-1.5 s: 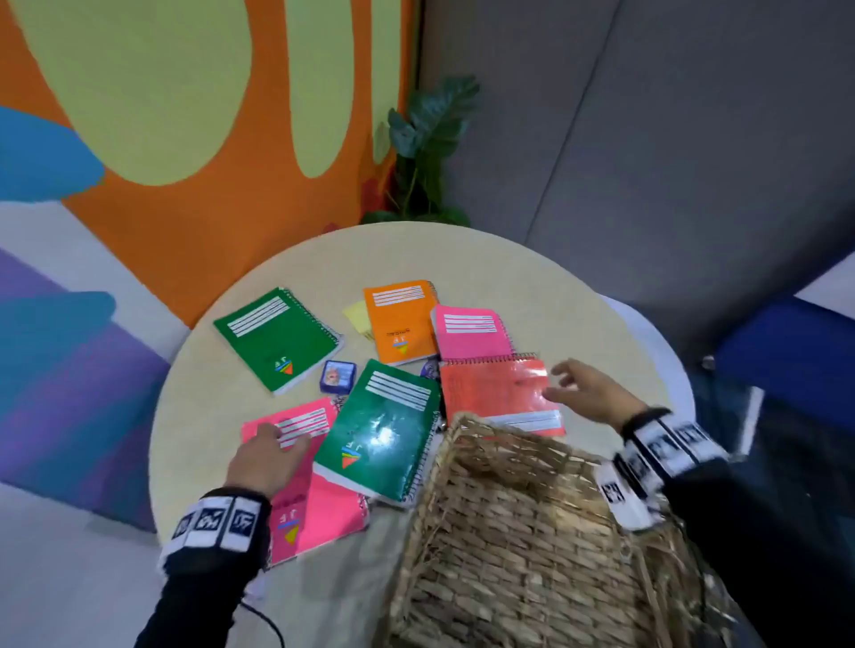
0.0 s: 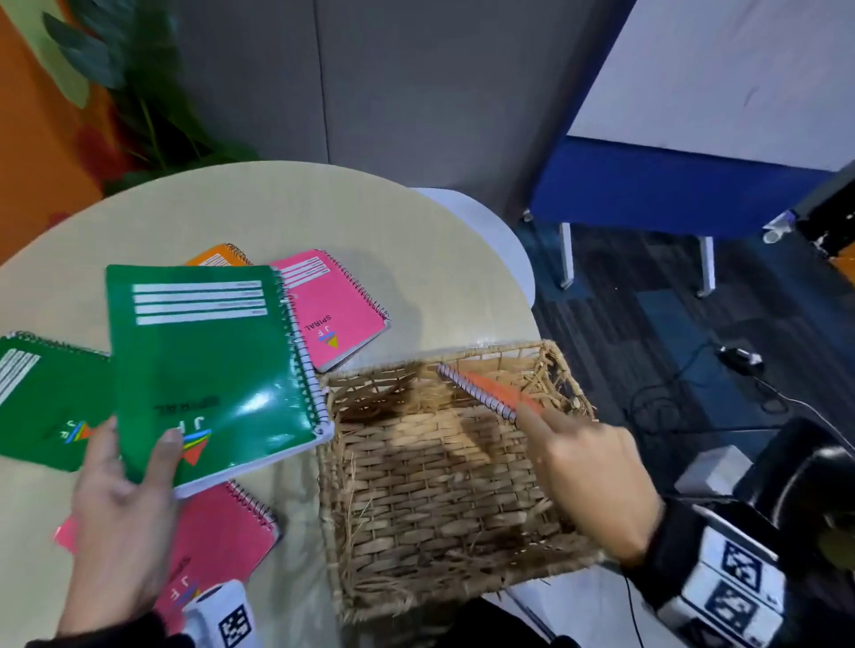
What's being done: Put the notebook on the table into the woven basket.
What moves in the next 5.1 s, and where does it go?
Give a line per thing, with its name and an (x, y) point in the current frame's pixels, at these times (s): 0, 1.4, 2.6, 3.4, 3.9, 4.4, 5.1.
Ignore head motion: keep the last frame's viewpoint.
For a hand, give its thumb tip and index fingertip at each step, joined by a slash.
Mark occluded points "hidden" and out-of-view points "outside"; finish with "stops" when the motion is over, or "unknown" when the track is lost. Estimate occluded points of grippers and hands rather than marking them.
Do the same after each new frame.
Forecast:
red-orange spiral notebook: (489, 391) (523, 539) hidden hidden hidden hidden hidden
green spiral notebook: (214, 374) (532, 418) (509, 456) (509, 456) (509, 456) (509, 456) hidden
small pink spiral notebook: (327, 307) (327, 307) (327, 307) (286, 305) (395, 286) (516, 484) (549, 515)
bright pink spiral notebook: (203, 541) (203, 541) (181, 543) (111, 495) (136, 477) (165, 457) (442, 446)
left hand: (185, 418)/(172, 394) (152, 489)/(172, 466) (182, 592)/(227, 494) (106, 515)/(127, 486) unknown
right hand: (555, 451)/(534, 431) (514, 346)/(503, 334) (352, 286)/(365, 272) (330, 314)/(335, 305) (450, 215)/(392, 233) (464, 428)/(452, 431) (497, 402)/(472, 364)

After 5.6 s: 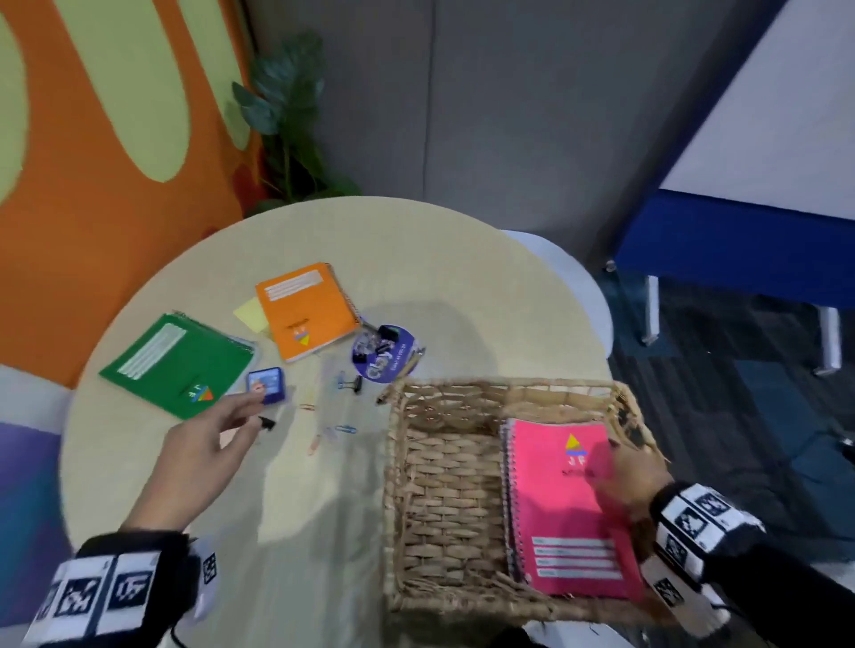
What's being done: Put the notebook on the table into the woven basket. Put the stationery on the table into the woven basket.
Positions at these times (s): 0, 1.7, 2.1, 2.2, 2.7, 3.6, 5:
orange spiral notebook: (307, 310) (281, 255) (486, 299) (580, 401) (577, 513) (535, 411) (535, 411)
green spiral notebook: (179, 365) (162, 347) (234, 444) (228, 441) (271, 456) (616, 504) (573, 486)
small blue box with cartoon picture: (265, 385) (265, 385) (265, 385) (265, 385) (265, 385) (265, 385) (286, 429)
lavender marker with black cap: hidden (365, 323) (365, 323) (365, 323) (365, 323) (365, 323) (348, 314)
left hand: (256, 421)/(267, 397) (128, 356)/(138, 336) (151, 450)/(169, 437) (160, 454)/(148, 440) (238, 456)/(238, 433) (315, 458)/(325, 437) (303, 447)/(291, 384)
right hand: (580, 467)/(592, 478) (316, 261)/(325, 255) (539, 233)/(500, 233) (568, 333)/(533, 351) (538, 425)/(512, 428) (631, 443)/(621, 447) (345, 315)/(360, 318)

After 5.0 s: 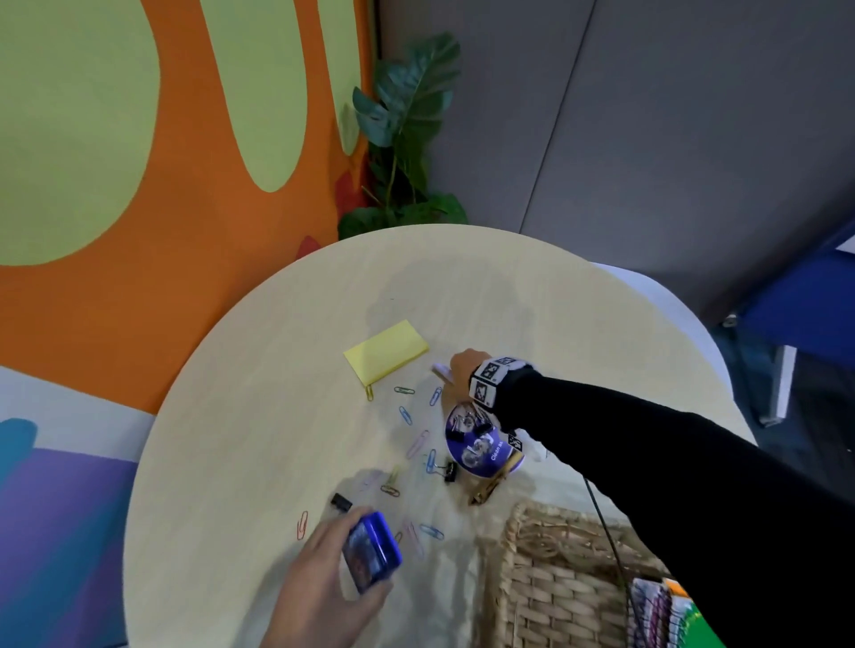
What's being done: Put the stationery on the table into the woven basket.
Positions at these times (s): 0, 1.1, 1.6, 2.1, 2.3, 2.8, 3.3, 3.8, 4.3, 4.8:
small blue box with cartoon picture: (371, 550) outside outside outside stops
lavender marker with black cap: (444, 374) hidden outside stops
tan pen: (496, 477) (496, 477) (496, 477) (496, 477) (496, 477) (490, 483) (572, 420) (616, 615) (588, 615) outside
yellow sticky note pad: (386, 351) (386, 351) (386, 351) (386, 351) (386, 351) (394, 349) (396, 348) (385, 326) (493, 492) (652, 573)
left hand: (395, 603)/(391, 510) outside/(606, 633) unknown
right hand: (443, 378)/(456, 380) (572, 627)/(579, 597) outside (685, 624)/(708, 637) (626, 479)/(631, 480) (511, 450)/(502, 447) (590, 429)/(594, 425) outside/(620, 632) outside outside

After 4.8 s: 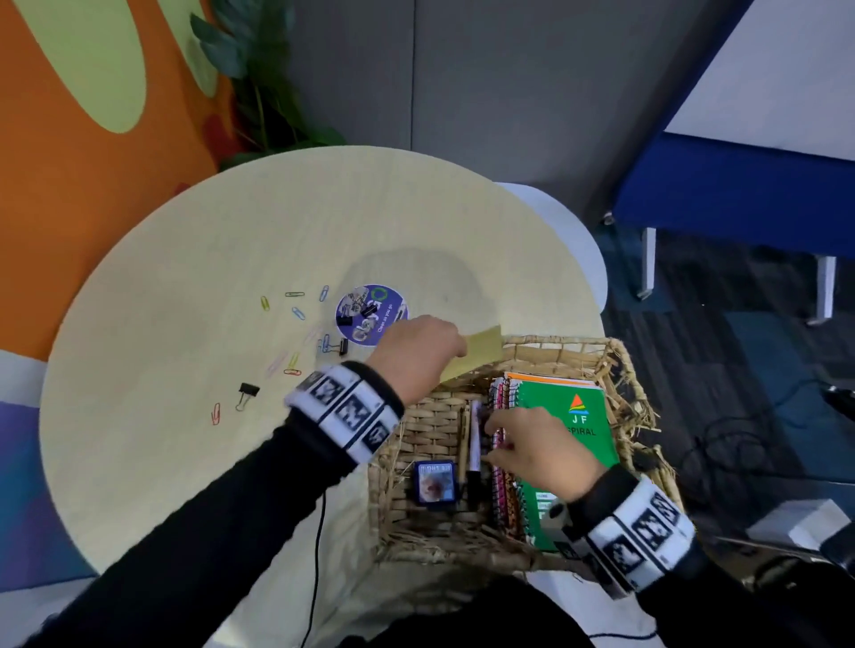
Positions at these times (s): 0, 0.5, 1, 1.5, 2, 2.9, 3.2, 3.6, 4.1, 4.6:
yellow sticky note pad: (474, 351) (467, 385) (443, 373) stops
black binder clip: (248, 391) (248, 391) (246, 390) (244, 389) (250, 391) (391, 386) (403, 396) (416, 408) (429, 419) (429, 419)
black binder clip: (342, 347) (342, 347) (342, 347) (342, 347) (328, 345) hidden hidden hidden (445, 424) (445, 424)
left hand: (427, 347)/(463, 344) (443, 364)/(445, 368) (265, 347)/(267, 343) (258, 386)/(244, 384) (258, 383)/(248, 379) (398, 390)/(400, 380) (446, 407)/(439, 411) (468, 416)/(460, 399) (337, 291)/(341, 290) (343, 317)/(346, 316)
right hand: (498, 451)/(490, 434) (535, 476)/(524, 450) (445, 351)/(437, 339) (341, 310)/(347, 307) (347, 342)/(325, 327) (441, 429)/(431, 406) (485, 397)/(505, 389) (520, 438)/(526, 423) (443, 289)/(446, 288) (363, 312)/(379, 294)

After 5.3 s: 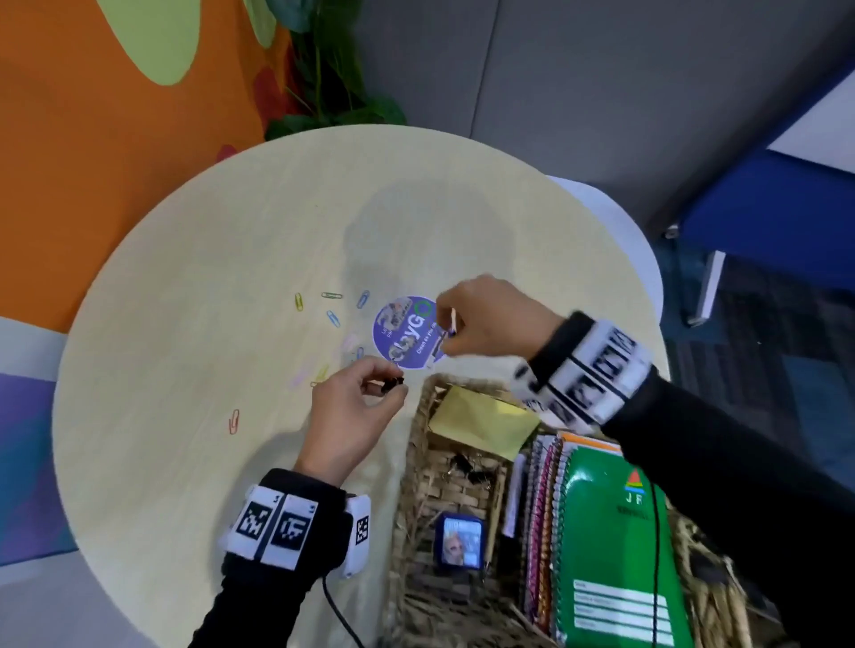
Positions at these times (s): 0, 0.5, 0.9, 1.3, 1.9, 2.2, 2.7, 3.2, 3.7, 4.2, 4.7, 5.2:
black binder clip: (391, 383) (453, 462) (455, 471) (457, 477) stops
black binder clip: (450, 325) (461, 383) (469, 425) (476, 464) stops
red paper clip: (234, 421) (234, 421) (234, 421) (234, 421) hidden hidden hidden (343, 411) hidden hidden hidden hidden
red paper clip: (323, 431) (323, 431) (323, 431) (323, 431) (323, 431) (349, 435) (404, 444) (464, 453) hidden hidden hidden hidden
left hand: (402, 387)/(403, 378) (465, 479)/(463, 468) (498, 484)/(490, 463) (484, 435)/(474, 444) (241, 418)/(229, 437) (238, 419)/(233, 424) (242, 418)/(234, 418) (341, 421)/(347, 421) (437, 499)/(451, 506) (473, 510)/(463, 513) (290, 378)/(294, 375) (308, 361)/(289, 380)
right hand: (445, 342)/(444, 329) (479, 477)/(481, 449) (599, 546)/(604, 508) (544, 552)/(540, 541) (333, 406)/(326, 406) (319, 425)/(316, 416) (316, 433)/(311, 431) (474, 472)/(462, 469) (465, 478)/(468, 479) (535, 500)/(538, 501) (419, 429)/(407, 439) (347, 395)/(341, 395)

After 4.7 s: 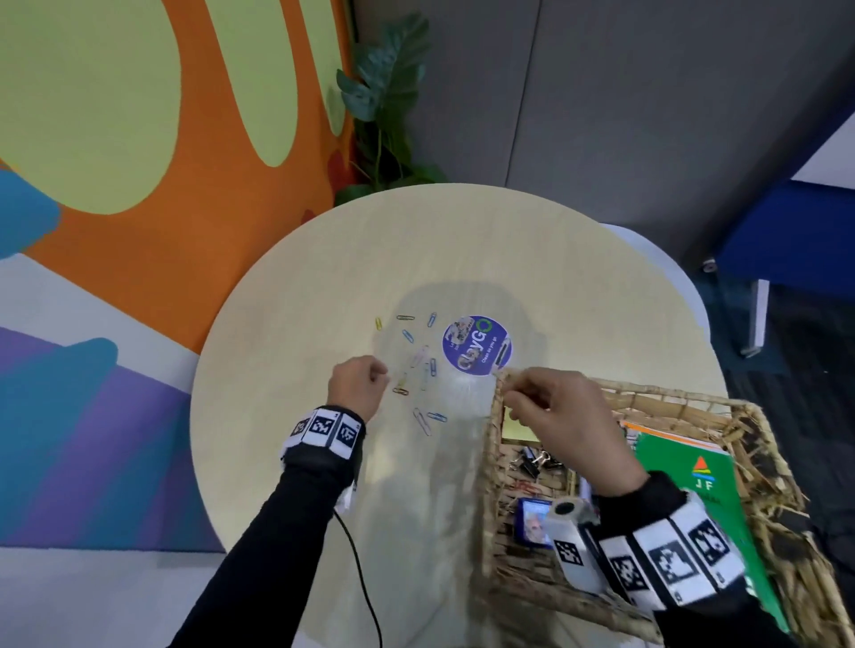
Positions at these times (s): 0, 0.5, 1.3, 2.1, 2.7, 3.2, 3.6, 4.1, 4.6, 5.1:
light pink paper clip: (385, 379) (386, 376) hidden (514, 436) hidden hidden hidden hidden hidden hidden
yellow paper clip: (401, 379) (401, 379) (401, 379) (401, 379) (401, 379) hidden hidden hidden hidden (434, 427)
pink paper clip: (422, 421) (422, 421) (422, 421) (422, 421) (422, 421) (422, 421) (422, 421) (453, 426) (494, 434) (539, 442)
left hand: (383, 378)/(384, 378) (391, 370)/(374, 389) (378, 382)/(376, 386) (508, 437)/(522, 429) (509, 514)/(517, 492) (431, 382)/(435, 382) (406, 380)/(398, 387) (387, 365)/(388, 372) (358, 409)/(361, 415) (433, 429)/(442, 431)
right hand: (507, 394)/(498, 402) (432, 389)/(425, 391) (430, 412)/(440, 397) (535, 469)/(535, 466) (628, 487)/(628, 491) (570, 431)/(564, 439) (439, 420)/(434, 427) (420, 407)/(428, 403) (425, 400)/(429, 395) (544, 436)/(531, 440)

